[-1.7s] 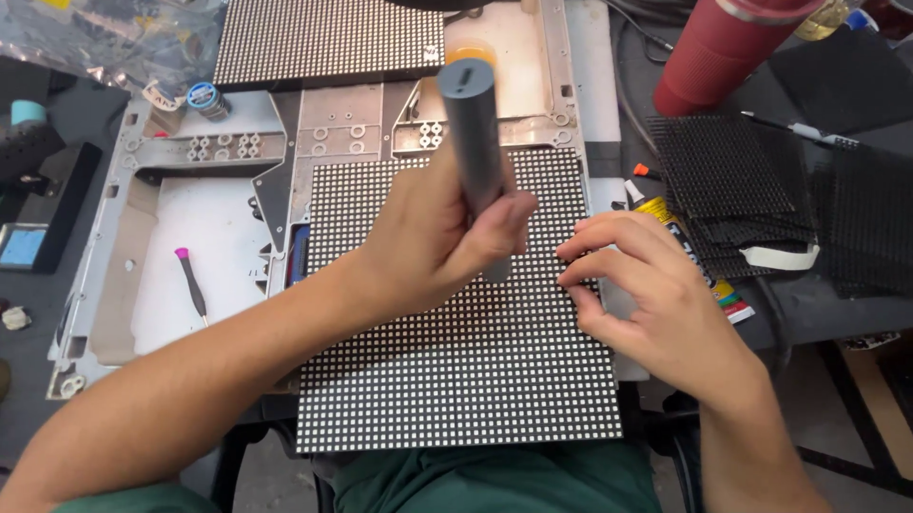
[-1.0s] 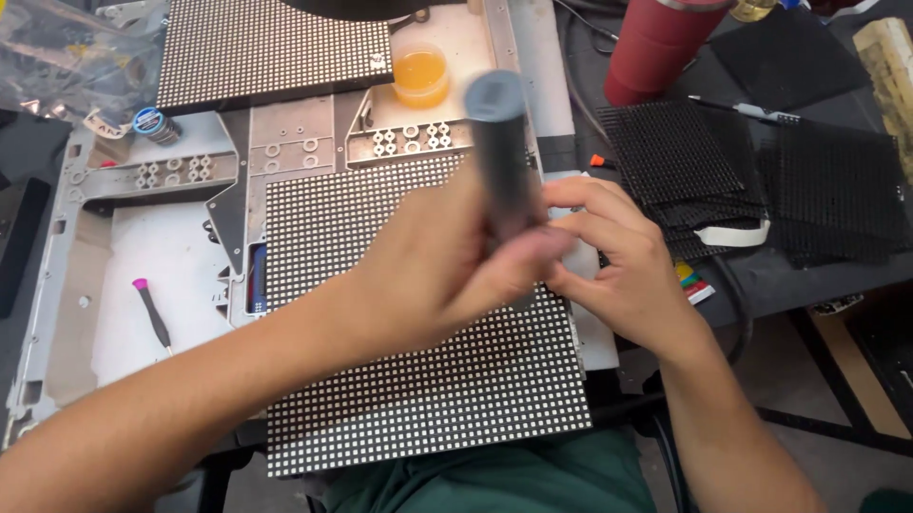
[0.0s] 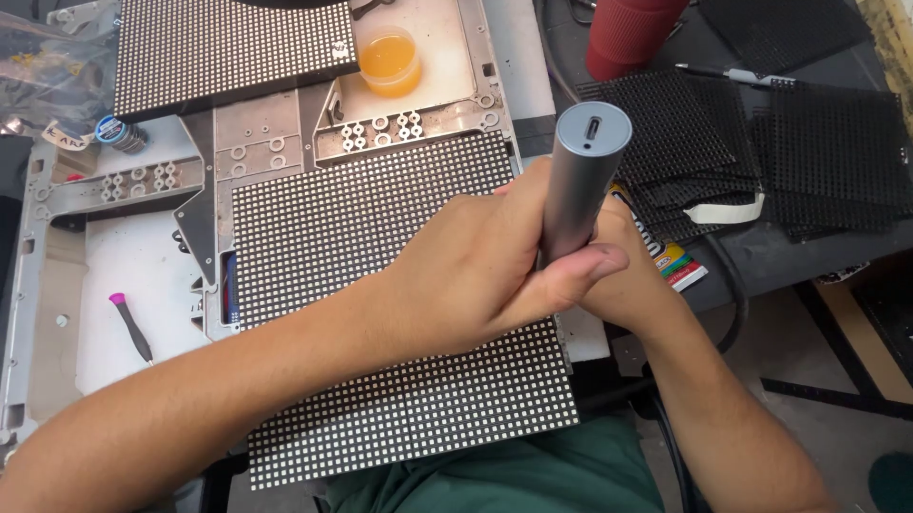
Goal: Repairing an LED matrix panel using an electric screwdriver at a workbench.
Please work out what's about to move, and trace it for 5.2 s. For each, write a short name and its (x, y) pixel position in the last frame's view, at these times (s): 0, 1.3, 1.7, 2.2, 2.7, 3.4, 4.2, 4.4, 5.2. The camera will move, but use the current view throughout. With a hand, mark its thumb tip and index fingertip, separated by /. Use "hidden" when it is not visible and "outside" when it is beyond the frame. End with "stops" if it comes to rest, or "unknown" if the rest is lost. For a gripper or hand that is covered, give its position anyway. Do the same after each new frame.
gray cylindrical electric screwdriver: (573, 204) (588, 241) (595, 244) (600, 248) (584, 231) (509, 208) (516, 239) (512, 247) (529, 268)
left hand: (601, 269)/(586, 191) (612, 298)/(565, 249) (618, 299)/(578, 235) (621, 301)/(578, 250) (612, 300)/(564, 244) (552, 273)/(521, 242) (547, 295)/(515, 236) (546, 298)/(517, 227) (554, 312)/(510, 259)
right hand: (534, 230)/(544, 229) (521, 231)/(507, 202) (526, 230)/(511, 202) (529, 236)/(510, 207) (525, 233)/(509, 206) (510, 251)/(524, 241) (507, 251)/(509, 216) (503, 253)/(506, 205) (503, 251)/(503, 203)

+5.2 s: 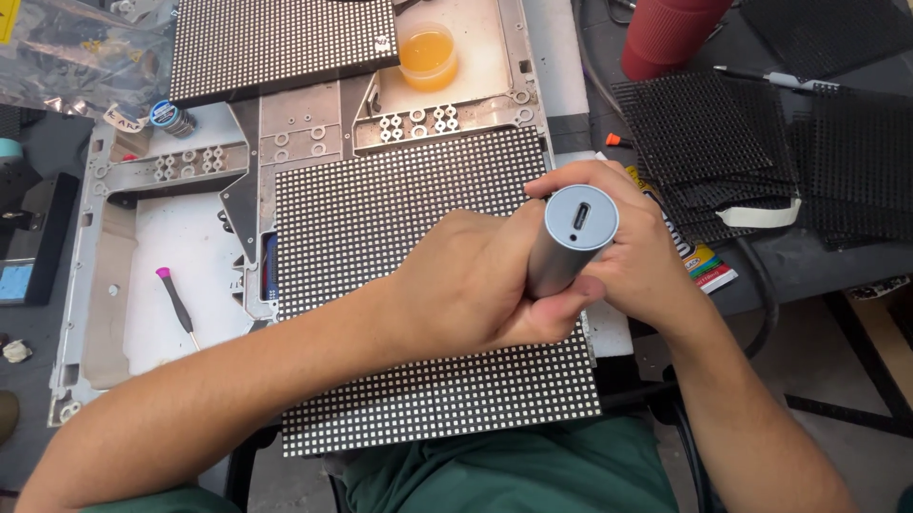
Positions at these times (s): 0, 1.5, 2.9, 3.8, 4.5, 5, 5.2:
gray cylindrical electric screwdriver: (561, 259) (414, 235) (470, 277) (478, 276) (407, 375) (417, 374) (425, 377)
left hand: (584, 302)/(542, 250) (457, 275)/(467, 272) (503, 303)/(483, 264) (507, 301)/(484, 262) (449, 390)/(430, 362) (428, 414)/(433, 376) (436, 413)/(433, 363)
right hand: (534, 244)/(536, 197) (532, 237)/(536, 237) (529, 239)/(532, 233) (532, 240)/(536, 236) (528, 236)/(528, 235) stops

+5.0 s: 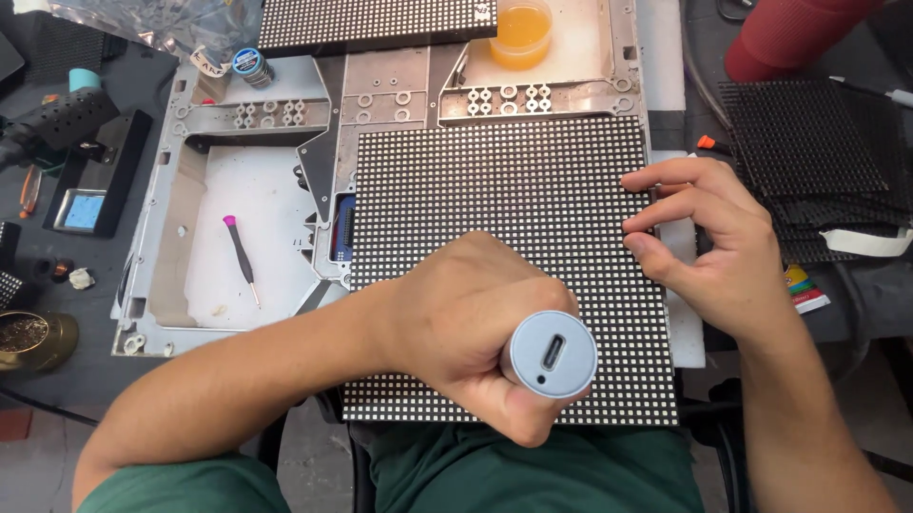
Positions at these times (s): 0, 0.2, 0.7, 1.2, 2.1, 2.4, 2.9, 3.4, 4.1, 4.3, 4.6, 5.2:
gray cylindrical electric screwdriver: (546, 356) (551, 361) (553, 380) (559, 391) (535, 298) (552, 288) (563, 324) (545, 293) (553, 323) (553, 326) (561, 342) (605, 374)
left hand: (568, 401)/(555, 361) (569, 400)/(553, 348) (552, 433)/(565, 357) (557, 438)/(567, 363) (605, 349)/(579, 332) (610, 340)/(593, 329) (622, 369)/(601, 332) (614, 344)/(594, 337) (620, 367)/(594, 329) (618, 368)/(599, 332) (624, 381)/(606, 343) (621, 413)/(615, 354)

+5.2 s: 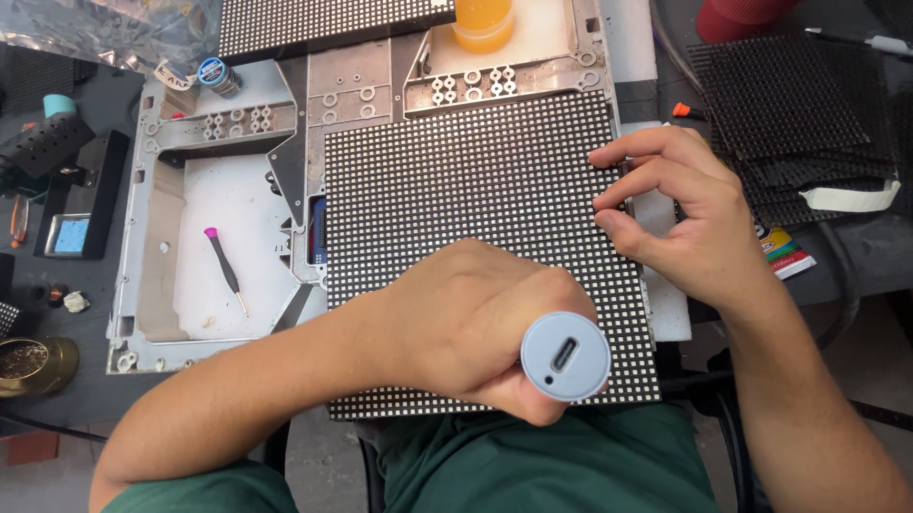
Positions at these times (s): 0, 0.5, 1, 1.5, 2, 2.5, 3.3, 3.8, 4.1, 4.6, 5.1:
gray cylindrical electric screwdriver: (562, 356) (565, 356) (682, 295) (670, 282) (667, 288) (654, 289) (573, 279) (553, 271) (550, 277) (551, 278) (589, 304)
left hand: (574, 395)/(574, 335) (577, 391)/(575, 332) (689, 383)/(630, 296) (685, 357)/(638, 273) (686, 354)/(666, 264) (681, 348)/(638, 286) (662, 320)/(635, 281) (650, 319)/(634, 267) (652, 320)/(631, 266) (649, 320)/(634, 267) (676, 359)/(652, 300)
right hand: (600, 207)/(605, 206) (600, 208)/(605, 207) (602, 214)/(606, 211) (601, 212)/(607, 211) (603, 212)/(609, 209) (605, 211)/(613, 211) (610, 325)/(617, 298) (608, 318)/(616, 298) (610, 322)/(614, 300) (608, 322)/(618, 302) (636, 322)/(616, 289)

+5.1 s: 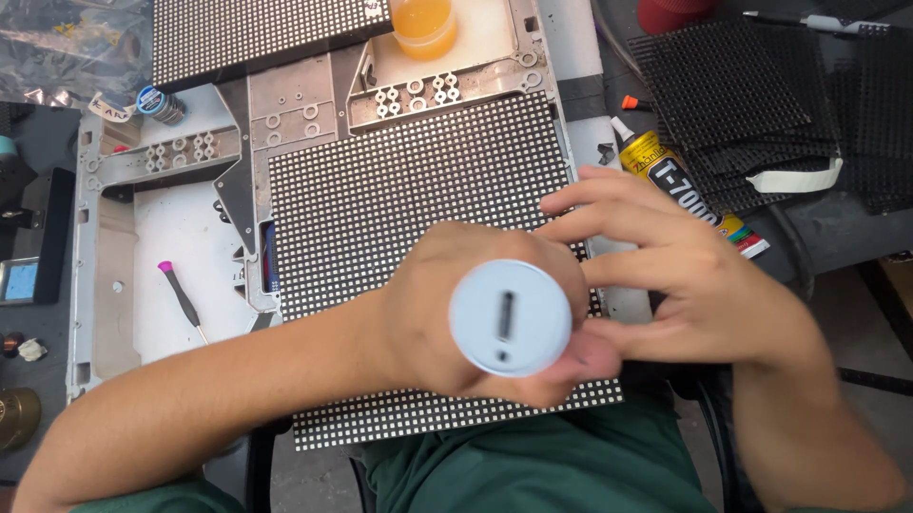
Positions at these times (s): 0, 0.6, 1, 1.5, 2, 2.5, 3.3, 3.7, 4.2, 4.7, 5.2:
gray cylindrical electric screwdriver: (516, 322) (591, 341) (602, 367) (599, 387) (602, 379) (600, 359) (707, 315) (693, 308) (697, 320) (687, 353) (694, 349)
left hand: (604, 373)/(577, 313) (625, 397)/(609, 305) (613, 394)/(594, 328) (612, 421)/(601, 346) (608, 424)/(597, 337) (614, 404)/(587, 335) (738, 393)/(669, 291) (728, 381)/(665, 292) (726, 383)/(650, 312) (703, 401)/(665, 327) (703, 392)/(662, 327)
right hand: (576, 331)/(559, 296) (559, 278)/(548, 250) (561, 281)/(552, 253) (554, 276)/(551, 257) (554, 279)/(547, 258) (544, 277)/(543, 254) (560, 259)/(555, 263) (563, 257)/(558, 261) (567, 259)/(555, 256) stops

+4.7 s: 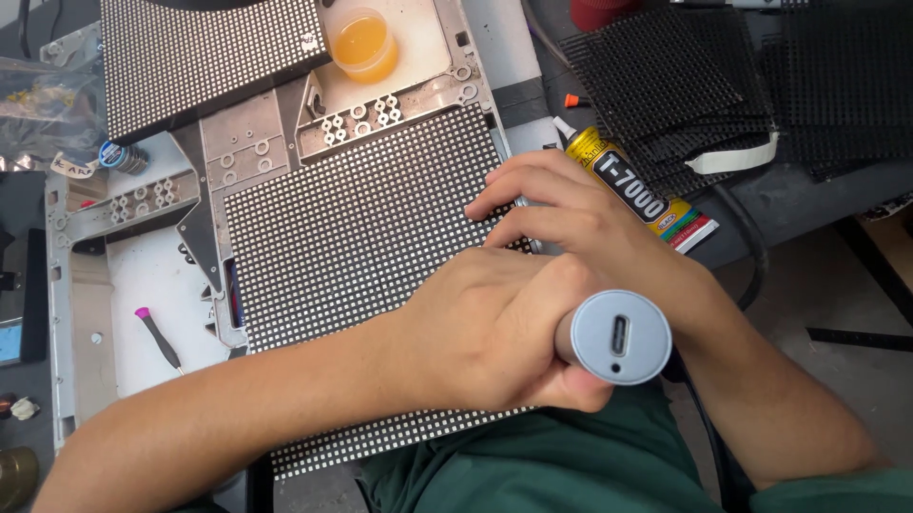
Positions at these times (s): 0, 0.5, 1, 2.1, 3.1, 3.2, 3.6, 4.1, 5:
gray cylindrical electric screwdriver: (599, 339) (610, 334) (621, 328) (571, 406) (582, 447) (580, 450) (588, 447) (602, 459) (617, 458)
left hand: (607, 385)/(586, 316) (617, 375)/(584, 316) (618, 370)/(591, 313) (628, 458)/(605, 381) (642, 478)/(609, 403) (646, 479)/(611, 403) (649, 479)/(611, 404) (657, 482)/(623, 410) (663, 471)/(635, 410)

